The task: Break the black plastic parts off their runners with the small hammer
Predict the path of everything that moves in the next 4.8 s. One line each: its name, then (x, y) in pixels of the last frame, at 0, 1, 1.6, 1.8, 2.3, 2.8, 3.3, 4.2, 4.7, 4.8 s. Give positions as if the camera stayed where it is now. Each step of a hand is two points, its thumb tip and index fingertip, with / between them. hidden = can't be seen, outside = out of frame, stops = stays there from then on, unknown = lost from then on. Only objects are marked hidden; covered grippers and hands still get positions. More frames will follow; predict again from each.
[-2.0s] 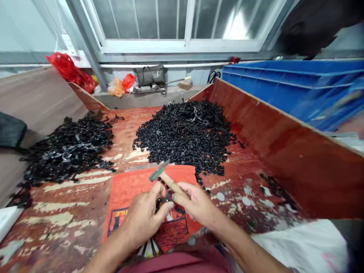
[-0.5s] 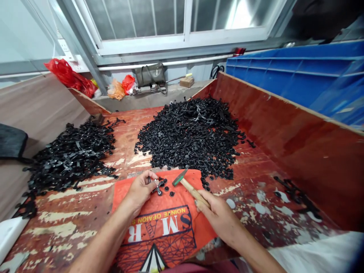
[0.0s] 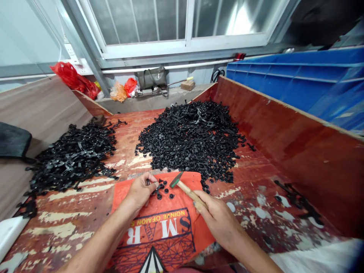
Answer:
small hammer with green head and wooden handle: (187, 190) (184, 179) (178, 181) (171, 194) (191, 191) (190, 193) (188, 193) (179, 195) (181, 195) (184, 194)
black plastic runner with parts: (158, 188) (158, 187) (158, 189) (156, 192) (151, 201) (159, 190) (159, 189) (160, 189) hidden hidden
left hand: (161, 181)/(154, 183) (161, 182)/(155, 185) (160, 183)/(155, 184) (160, 183)/(155, 185) (156, 188)/(150, 193) (160, 184)/(156, 195) (162, 186)/(156, 196) (161, 186)/(158, 198) (134, 152)/(132, 156) (151, 163)/(150, 165)
right hand: (198, 200)/(189, 198) (193, 194)/(182, 172) (187, 196)/(179, 173) (180, 202)/(173, 184) (198, 201)/(188, 183) (199, 203)/(187, 185) (198, 204)/(186, 186) (189, 205)/(176, 186) (191, 208)/(178, 190) (194, 204)/(182, 195)

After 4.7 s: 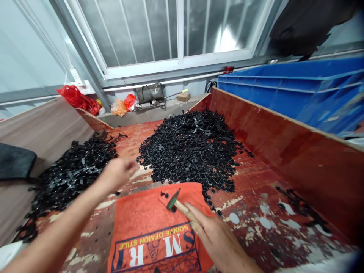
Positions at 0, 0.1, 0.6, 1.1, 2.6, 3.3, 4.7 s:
small hammer with green head and wooden handle: (183, 209) (186, 207) (176, 155) (191, 154) (144, 244) (152, 227) (155, 237)
black plastic runner with parts: hidden hidden hidden hidden (143, 226) (150, 216) (145, 250)
left hand: (135, 167)/(133, 170) (151, 177)/(151, 178) (149, 187)/(151, 185) (158, 194)/(161, 194) (149, 234)/(148, 220) (148, 232)/(152, 220) (149, 230)/(141, 213)
right hand: (194, 222)/(180, 203) (197, 218)/(184, 208) (179, 161)/(182, 160) (190, 162)/(192, 165) (162, 248)/(155, 248) (170, 241)/(166, 247) (174, 255)/(171, 258)

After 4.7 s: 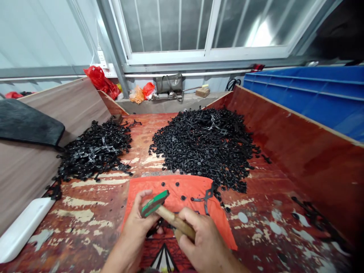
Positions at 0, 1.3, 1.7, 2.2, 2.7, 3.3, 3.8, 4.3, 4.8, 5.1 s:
small hammer with green head and wooden handle: (168, 216) (205, 200) (206, 200) (206, 200) (200, 197) (179, 178) (175, 184) (192, 183) (200, 205) (198, 204)
black plastic runner with parts: (159, 225) (154, 192) (156, 192) (155, 192) (156, 194) (156, 193) (157, 194) (155, 195) (166, 195) (165, 195)
left hand: (164, 209)/(155, 194) (158, 178)/(152, 189) (159, 179)/(153, 190) (159, 177)/(153, 190) (160, 179)/(157, 191) (160, 177)/(159, 189) (160, 177)/(158, 190) (156, 186)/(146, 200) (165, 189)/(161, 202) (166, 191)/(162, 204)
right hand: (185, 235)/(183, 237) (212, 215)/(205, 210) (213, 214)/(206, 207) (213, 213)/(205, 206) (210, 208)/(201, 194) (188, 188)/(179, 172) (184, 193)/(175, 178) (200, 193)/(189, 176) (212, 217)/(200, 198) (208, 215)/(198, 196)

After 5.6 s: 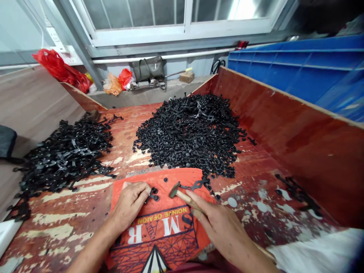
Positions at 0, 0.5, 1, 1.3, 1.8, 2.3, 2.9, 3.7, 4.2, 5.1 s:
small hammer with green head and wooden handle: (185, 198) (186, 199) (175, 188) (170, 192) (169, 192) (170, 191) (170, 188) (188, 195) (191, 197) (206, 201)
black plastic runner with parts: (152, 193) (153, 194) (153, 192) (153, 193) (148, 197) (147, 192) (148, 193) (149, 193) (149, 201) (167, 196)
left hand: (151, 188)/(146, 200) (152, 189)/(146, 202) (150, 189)/(145, 201) (151, 189)/(148, 201) (143, 200)/(143, 189) (146, 203)/(152, 195) (146, 203)/(151, 197) (150, 190)/(143, 198) (153, 187)/(155, 195) (167, 190)/(159, 203)
right hand: (196, 208)/(184, 189) (198, 209)/(184, 190) (185, 196)/(172, 179) (181, 200)/(169, 181) (182, 202)/(169, 183) (181, 199)/(169, 181) (180, 200)/(167, 182) (200, 204)/(185, 187) (202, 207)/(188, 189) (220, 212)/(206, 192)

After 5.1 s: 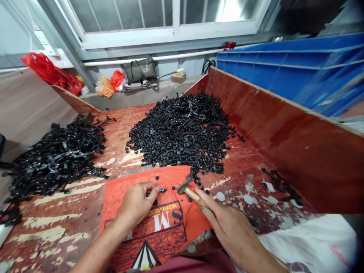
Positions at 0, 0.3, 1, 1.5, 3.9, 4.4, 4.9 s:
small hammer with green head and wooden handle: (194, 196) (186, 189) (188, 182) (171, 178) (186, 191) (180, 183) (168, 179)
black plastic runner with parts: (158, 193) (158, 194) (149, 196) (158, 210) (151, 186) (151, 187) (151, 189)
left hand: (158, 188)/(150, 200) (160, 188)/(153, 200) (151, 180)/(154, 189) (162, 193)/(160, 200) (153, 176)/(146, 188) stops
right hand: (207, 206)/(195, 187) (194, 201)/(182, 179) (195, 192)/(183, 178) (171, 191)/(166, 179) (196, 203)/(186, 193) (191, 191)/(179, 178) (180, 186)/(170, 170)

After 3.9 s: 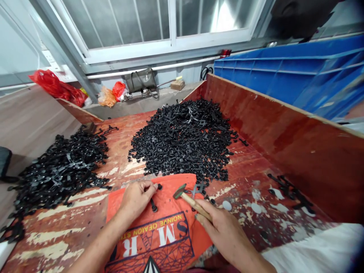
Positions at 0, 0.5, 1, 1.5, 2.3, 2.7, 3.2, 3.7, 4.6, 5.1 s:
small hammer with green head and wooden handle: (191, 201) (184, 193) (172, 189) (179, 180) (182, 213) (171, 217) (159, 198) (157, 205) (165, 193) (156, 209)
black plastic runner with parts: (155, 196) (155, 197) (155, 200) (153, 196) (139, 215) (138, 211) (135, 207) (137, 206) (134, 210) (134, 211)
left hand: (156, 186)/(150, 198) (153, 189)/(148, 200) (154, 188)/(150, 201) (153, 185)/(153, 195) (124, 220)/(137, 208) (137, 215)/(139, 205) (135, 212)/(135, 203) (136, 212)/(136, 202) (134, 213)/(134, 204) (133, 216)/(133, 208)
right hand: (201, 214)/(191, 203) (196, 201)/(183, 187) (184, 196)/(173, 179) (187, 191)/(178, 173) (193, 221)/(178, 205) (186, 227)/(168, 209) (172, 210)/(158, 191) (168, 210)/(156, 193) (177, 205)/(162, 185) (168, 216)/(154, 197)

